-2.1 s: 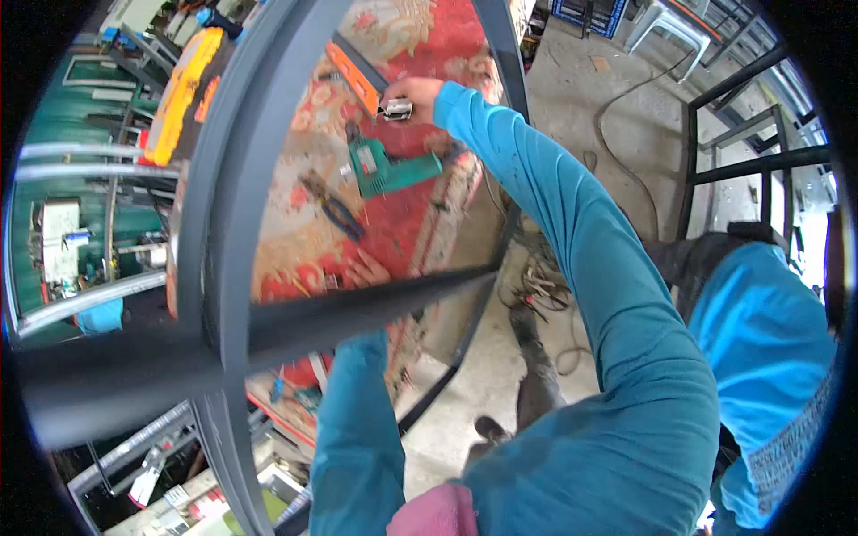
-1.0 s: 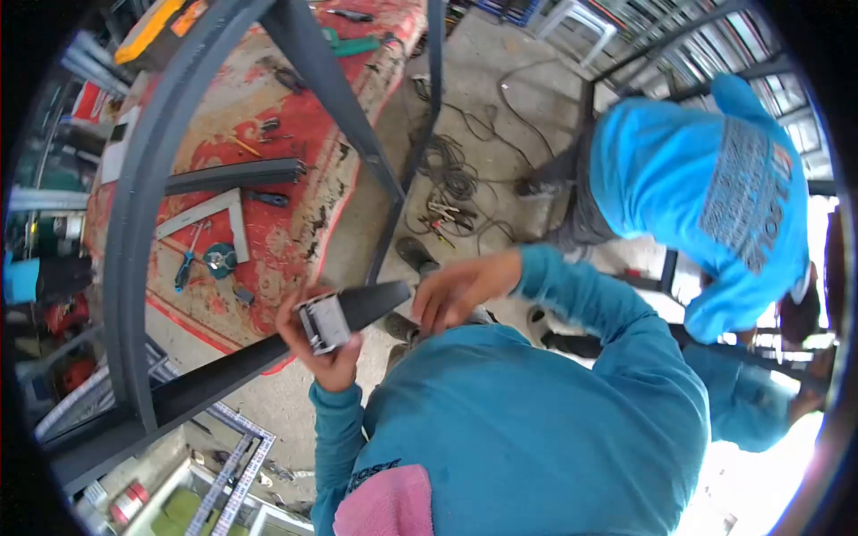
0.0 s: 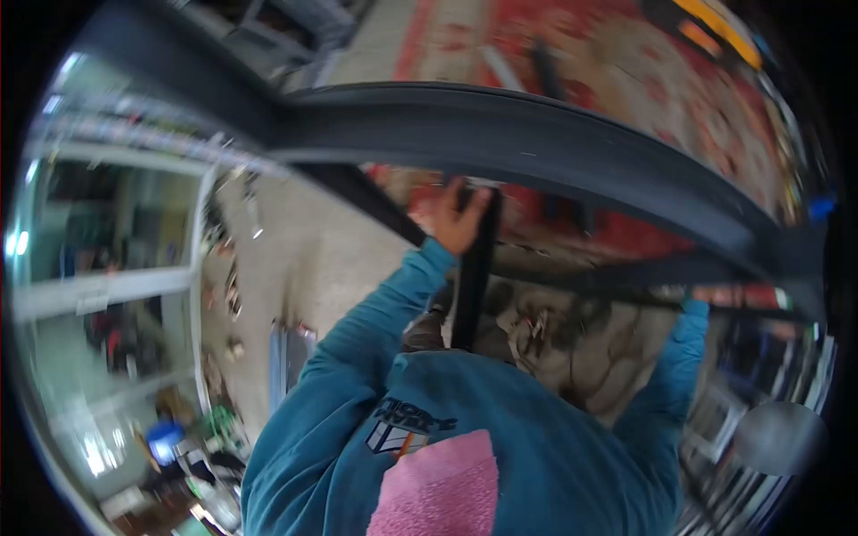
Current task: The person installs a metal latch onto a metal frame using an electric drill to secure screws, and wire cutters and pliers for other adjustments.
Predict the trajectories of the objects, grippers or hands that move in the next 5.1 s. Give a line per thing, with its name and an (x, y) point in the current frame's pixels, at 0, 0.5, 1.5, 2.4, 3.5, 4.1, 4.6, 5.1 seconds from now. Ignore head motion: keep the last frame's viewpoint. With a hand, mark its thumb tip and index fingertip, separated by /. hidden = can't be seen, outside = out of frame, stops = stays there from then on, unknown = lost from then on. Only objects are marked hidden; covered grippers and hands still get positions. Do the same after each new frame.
green electric drill: (648, 313) (581, 380) (502, 274) (499, 270) (510, 271) (499, 264) (495, 260) (492, 258)
small silver angle bracket: (483, 184) (526, 176) (527, 189) stops
left hand: (486, 194)/(481, 183) (525, 185)/(525, 180) (527, 196)/(523, 192) (528, 198)/(523, 193) (528, 202)/(527, 193) stops
right hand: (694, 256)/(710, 249) (552, 426)/(602, 385) (492, 326)/(542, 263) (492, 313)/(538, 257) (507, 314)/(545, 250) (501, 311)/(536, 243) (497, 310)/(532, 240) (494, 305)/(528, 235)

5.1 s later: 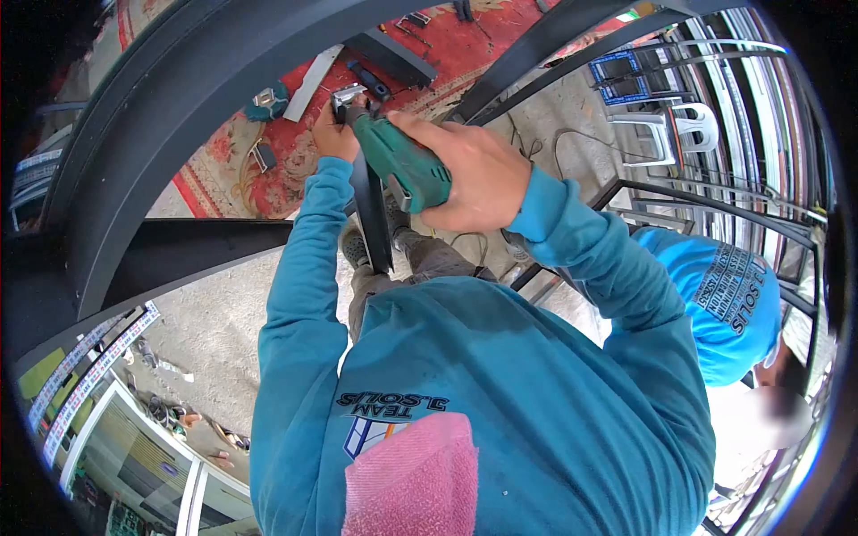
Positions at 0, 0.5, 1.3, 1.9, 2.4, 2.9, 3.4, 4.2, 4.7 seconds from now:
long dark gray aluminum profile: (370, 196) (374, 201) (378, 193) (400, 222) (400, 258) (379, 282) (379, 292) (378, 255) (406, 261)
green electric drill: (399, 158) (416, 160) (497, 163) (531, 198) (530, 292) (494, 330) (491, 343) (667, 325) (617, 104)
small silver angle bracket: (349, 94) (354, 97) (402, 103) (415, 117) (413, 167) (391, 184) (393, 203) (369, 171) (381, 226)
left hand: (360, 100)/(352, 94) (368, 103)/(360, 95) (406, 114)/(398, 105) (422, 129)/(413, 119) (413, 178)/(404, 162) (390, 199)/(380, 183) (383, 218)/(378, 201) (379, 179)/(370, 158) (393, 223)/(373, 185)
right hand: (436, 203)/(404, 112) (451, 198)/(403, 115) (501, 215)/(491, 136) (530, 254)/(520, 167) (529, 329)/(532, 247) (496, 357)/(508, 278) (492, 382)/(496, 295) (642, 370)/(643, 284) (586, 128)/(614, 83)

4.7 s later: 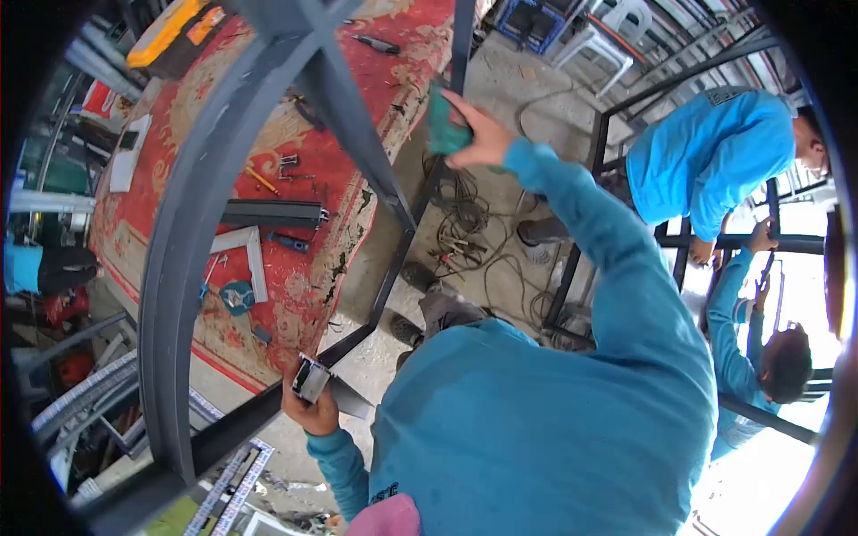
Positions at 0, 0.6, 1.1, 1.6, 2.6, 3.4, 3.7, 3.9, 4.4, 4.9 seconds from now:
long dark gray aluminum profile: (343, 394) (360, 341) (361, 354) (322, 515) (87, 396) (182, 363) (171, 382) (169, 359) (185, 387) (209, 421)
green electric drill: (445, 123) (349, 104) (351, 94) stops
small silver angle bracket: (314, 382) (323, 333) (337, 323) (317, 441) (247, 443) hidden hidden hidden hidden hidden
left hand: (320, 376)/(296, 359) (332, 322)/(314, 313) (346, 328)/(323, 309) (298, 509)/(280, 501) unknown
right hand: (451, 162)/(445, 91) (350, 112)/(346, 80) (355, 308)/(339, 294) (326, 438)/(322, 433) (234, 432)/(232, 432) (159, 395)/(164, 384) (163, 410)/(169, 394) (193, 422)/(193, 408) (266, 354)/(279, 337) (269, 346)/(275, 327)

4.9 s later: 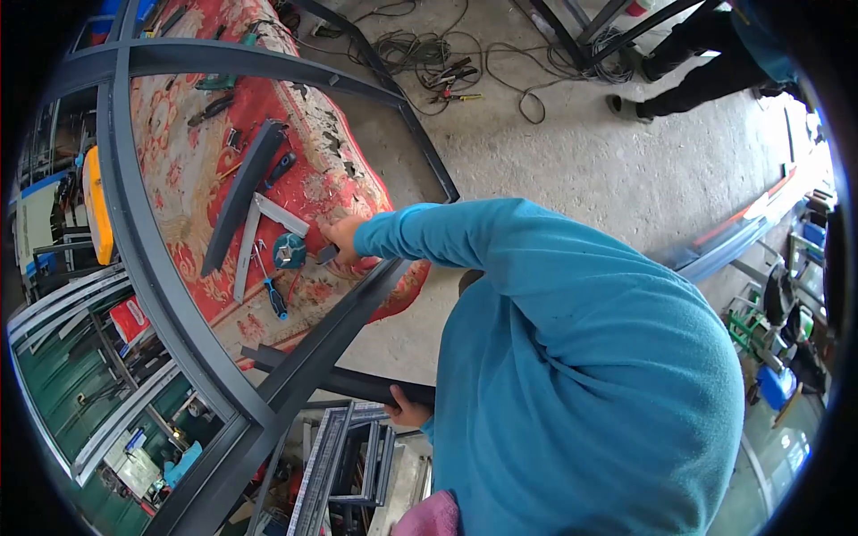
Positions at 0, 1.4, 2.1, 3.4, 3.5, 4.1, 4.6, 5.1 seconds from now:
long dark gray aluminum profile: (351, 383) (409, 357) (435, 346) (441, 217) (428, 208) (238, 170) (233, 226) (235, 210)
small silver angle bracket: hidden hidden hidden (418, 23) (409, 18) outside hidden hidden
short gray aluminum profile piece: (327, 253) (337, 27) (324, 48) (374, 21) (370, 18) (314, 14) (302, 12) outside
left hand: (390, 386)/(393, 390) (417, 317)/(423, 335) (459, 306)/(458, 326) (513, 268)/(498, 278) (501, 257)/(487, 267) (299, 175)/(296, 202) (247, 225)/(239, 262) (241, 131)/(224, 151)
right hand: (339, 258)/(331, 239) (348, 29)/(341, 19) (332, 40)/(337, 45) (389, 16)/(383, 26) (380, 11)/(374, 21) (324, 7)/(321, 10) (312, 4)/(308, 11) outside

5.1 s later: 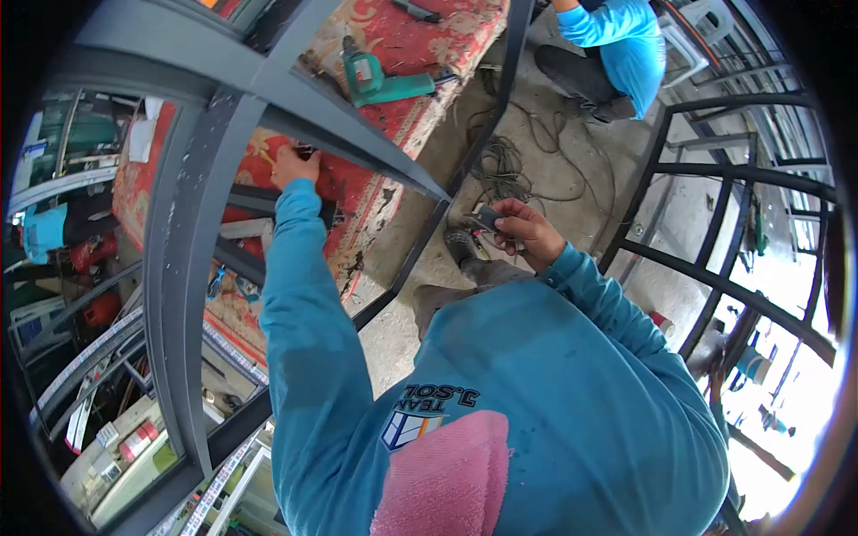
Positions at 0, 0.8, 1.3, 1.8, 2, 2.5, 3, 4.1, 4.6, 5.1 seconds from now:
small silver angle bracket: hidden (496, 199) (499, 206) (502, 212) (490, 213) (476, 241) (480, 243) (489, 244) (495, 241) (495, 233)
short gray aluminum profile piece: (487, 217) (461, 170) (462, 182) (471, 194) (457, 197) (439, 223) (445, 224) (453, 223) (460, 218) (461, 211)
short gray aluminum profile piece: (304, 151) (343, 198) (333, 174) (350, 203) (398, 229) (415, 240) (412, 241) (415, 250) (421, 250) (426, 237)
left hand: (318, 153)/(289, 147) (363, 204)/(334, 185) (346, 182)/(323, 161) (366, 212)/(343, 187) (405, 241)/(386, 213) (429, 257)/(396, 229) (428, 256)/(392, 232) (436, 261)/(388, 248) (435, 258)/(406, 227) (439, 248)/(411, 220)
right hand: (500, 222)/(494, 213) (479, 171)/(464, 177) (482, 181)/(469, 187) (485, 188)/(477, 188) (470, 193)/(462, 191) (450, 225)/(448, 221) (455, 229)/(452, 223) (466, 223)/(455, 220) (473, 220)/(467, 215) (471, 213)/(468, 207)

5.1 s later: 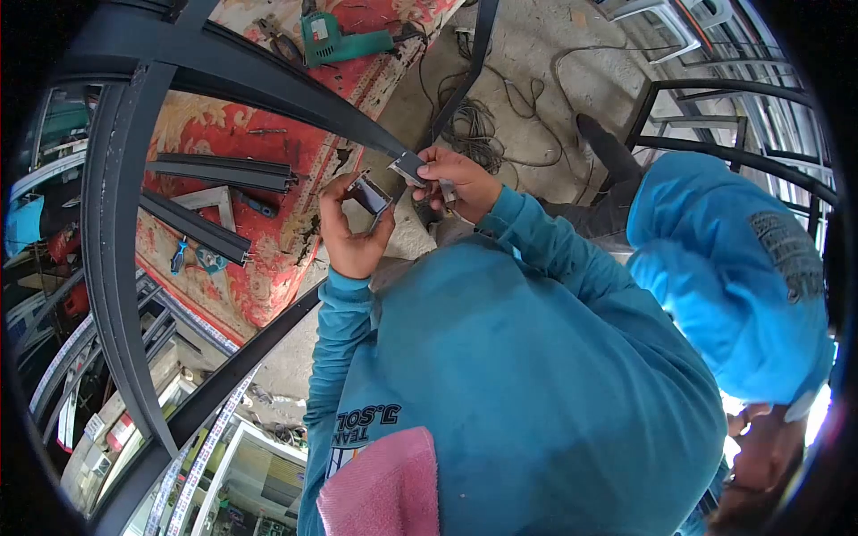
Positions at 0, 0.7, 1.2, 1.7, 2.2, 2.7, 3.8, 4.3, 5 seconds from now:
small silver angle bracket: (448, 192) (436, 189) (423, 191) (417, 196) (419, 197) hidden (414, 124) (393, 205) (309, 353)
short gray aluminum profile piece: (410, 167) (399, 166) (388, 169) (383, 172) (387, 171) (383, 101) hidden hidden hidden
short gray aluminum profile piece: (370, 196) (362, 195) (356, 200) (356, 196) (356, 202) (350, 205) (337, 223) (334, 228) (289, 357)
left hand: (386, 208)/(353, 177) (382, 210)/(345, 178) (375, 211)/(339, 180) (376, 211)/(342, 173) (378, 214)/(343, 176) (372, 218)/(335, 181) (359, 231)/(320, 204) (360, 243)/(320, 211) (311, 373)/(267, 345)
right hand: (420, 169)/(419, 164) (410, 164)/(405, 166) (398, 165)/(388, 170) (391, 170)/(380, 175) (393, 174)/(385, 172) (385, 105)/(385, 100) (403, 105)/(402, 109) (390, 201)/(381, 190) (313, 347)/(310, 340)

